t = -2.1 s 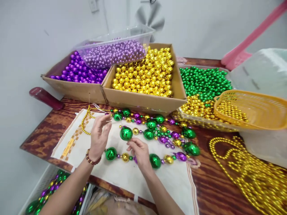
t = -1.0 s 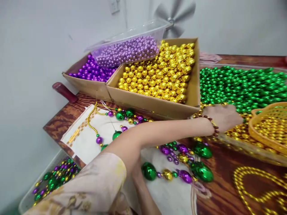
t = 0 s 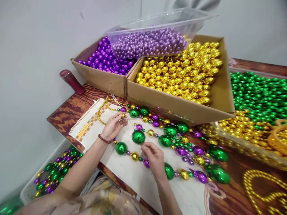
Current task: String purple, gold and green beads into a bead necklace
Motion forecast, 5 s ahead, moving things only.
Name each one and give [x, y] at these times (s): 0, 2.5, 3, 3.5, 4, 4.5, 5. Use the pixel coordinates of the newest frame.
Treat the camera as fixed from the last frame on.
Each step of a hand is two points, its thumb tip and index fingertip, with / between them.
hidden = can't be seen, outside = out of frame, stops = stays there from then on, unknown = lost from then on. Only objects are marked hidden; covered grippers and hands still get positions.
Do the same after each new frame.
large green bead: [139, 137] hidden [135, 138] [132, 136] [128, 130] [130, 127] [131, 128]
small light purple bead: hidden [177, 138] [121, 115] [120, 116] [123, 122] [123, 118] [125, 119]
long beading needle: [131, 124] hidden [128, 127] [128, 128] [121, 117] hidden hidden
left hand: [124, 114]/[125, 113] [176, 139]/[178, 136] [120, 114]/[123, 112] [119, 114]/[122, 113] [124, 118]/[125, 120] [124, 114]/[124, 115] [126, 115]/[125, 116]
right hand: [142, 145]/[141, 148] [149, 144]/[144, 146] [141, 146]/[140, 150] [140, 146]/[139, 151] [130, 139]/[128, 142] [126, 134]/[125, 135] [126, 134]/[127, 133]

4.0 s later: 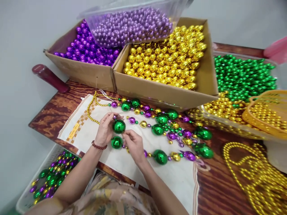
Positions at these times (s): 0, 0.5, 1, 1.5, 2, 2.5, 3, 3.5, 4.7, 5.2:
large green bead: [119, 126] [116, 121] [117, 121] [116, 121] [117, 122] [122, 125] [125, 117] [126, 120] stops
long beading needle: [112, 113] hidden hidden hidden hidden [153, 103] [174, 100] hidden [147, 114] [142, 129]
left hand: [115, 114]/[116, 115] [114, 109]/[115, 110] [117, 110]/[116, 111] [117, 109]/[116, 109] [122, 111]/[122, 112] [133, 118]/[133, 121] [132, 117]/[132, 117] [127, 113]/[128, 112] [139, 98]/[138, 92] [131, 97]/[133, 98]
right hand: [124, 134]/[123, 136] [119, 129]/[118, 130] [120, 129]/[121, 128] [120, 129]/[120, 126] [128, 121]/[126, 120] [139, 111]/[138, 112] [161, 111]/[157, 112] [223, 126]/[214, 124] [153, 139]/[148, 136] [146, 139]/[142, 138]

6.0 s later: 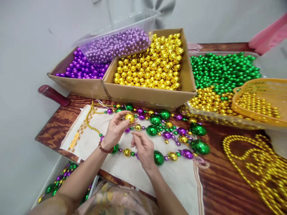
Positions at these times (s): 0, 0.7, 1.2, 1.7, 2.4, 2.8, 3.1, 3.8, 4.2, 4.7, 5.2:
medium gold bead: [130, 118] [144, 140] [145, 137] [126, 134] [113, 129] [105, 128] [109, 123] [116, 114] [105, 127] stops
small green bead: hidden hidden hidden [111, 110] [111, 121] hidden hidden hidden hidden hidden hidden
long beading needle: [126, 112] [144, 129] [146, 125] [119, 123] [107, 112] [118, 106] [133, 99] [243, 79] [226, 75] hidden [256, 92]
left hand: [128, 120]/[129, 113] [167, 131]/[162, 131] [161, 123]/[161, 121] [112, 109]/[114, 107] [113, 117]/[117, 116] [121, 114]/[121, 118] [123, 114]/[123, 120] [123, 103]/[124, 107] [128, 111]/[133, 106] [138, 94]/[141, 97] [116, 80]/[115, 83]
right hand: [134, 135]/[130, 134] [144, 146]/[140, 148] [145, 145]/[141, 146] [133, 141]/[129, 142] [121, 133]/[124, 123] [124, 115]/[123, 113] [132, 100]/[131, 102] [237, 80]/[224, 92] [208, 80]/[198, 91] [248, 20]/[216, 50] [204, 114]/[196, 117]

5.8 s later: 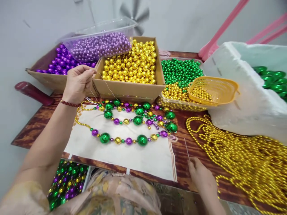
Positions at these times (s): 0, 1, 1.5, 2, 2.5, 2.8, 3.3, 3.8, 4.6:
purple, gold and green bead necklace: [142, 140] [138, 138] [139, 140] [132, 137] [131, 136] [131, 135] [131, 137] [131, 139] [111, 150]
thin threaded needle: [80, 91] [80, 91] [80, 91] [80, 91] [80, 91] [78, 92] [75, 93] [82, 116] [66, 73]
left hand: [96, 72]/[94, 73] [86, 62]/[83, 66] [97, 87]/[96, 90] [111, 97]/[110, 102] [101, 105]/[102, 108] [87, 97]/[87, 96] [77, 98]/[77, 99] [90, 120]/[91, 122] [68, 72]/[68, 76]
right hand: [189, 160]/[187, 161] [135, 120]/[134, 121] [144, 118]/[144, 119] [107, 101]/[106, 104] [108, 102]/[110, 107] [109, 100]/[112, 105] [106, 98]/[108, 102] [94, 117]/[95, 118] [83, 115]/[85, 116]

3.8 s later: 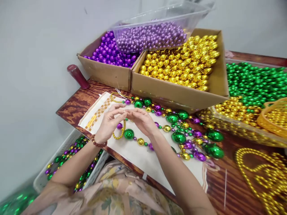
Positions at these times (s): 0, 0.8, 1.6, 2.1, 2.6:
purple, gold and green bead necklace: [172, 152] [164, 160] [166, 151] stops
thin threaded needle: [124, 109] [121, 61] [112, 82] [116, 81] [116, 81]
left hand: [128, 115]/[128, 117] [120, 61]/[120, 65] [111, 87]/[111, 88] [127, 123]/[127, 126] [130, 116]/[128, 117]
right hand: [131, 113]/[131, 114] [127, 110]/[126, 111] [131, 125]/[132, 126] [130, 127]/[129, 129] [138, 119]/[136, 121]

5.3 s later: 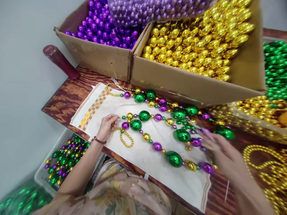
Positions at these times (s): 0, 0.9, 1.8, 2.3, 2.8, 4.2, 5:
medium gold bead: [130, 116] [130, 116] [130, 116] hidden hidden hidden [133, 124]
small pink thread snips: [200, 131] [137, 106] [135, 105] [135, 107] [135, 109] [135, 109] hidden
left hand: [119, 116]/[119, 118] [118, 117]/[120, 120] [117, 117]/[119, 119] [119, 114]/[120, 116] [120, 117]/[119, 121] [121, 115]/[120, 117] [125, 117]/[126, 118]
right hand: [204, 140]/[194, 133] [139, 107]/[141, 106] [136, 106]/[137, 108] [126, 112]/[125, 110] [126, 119]/[127, 121] [127, 122]/[131, 125] [125, 118]/[126, 120]

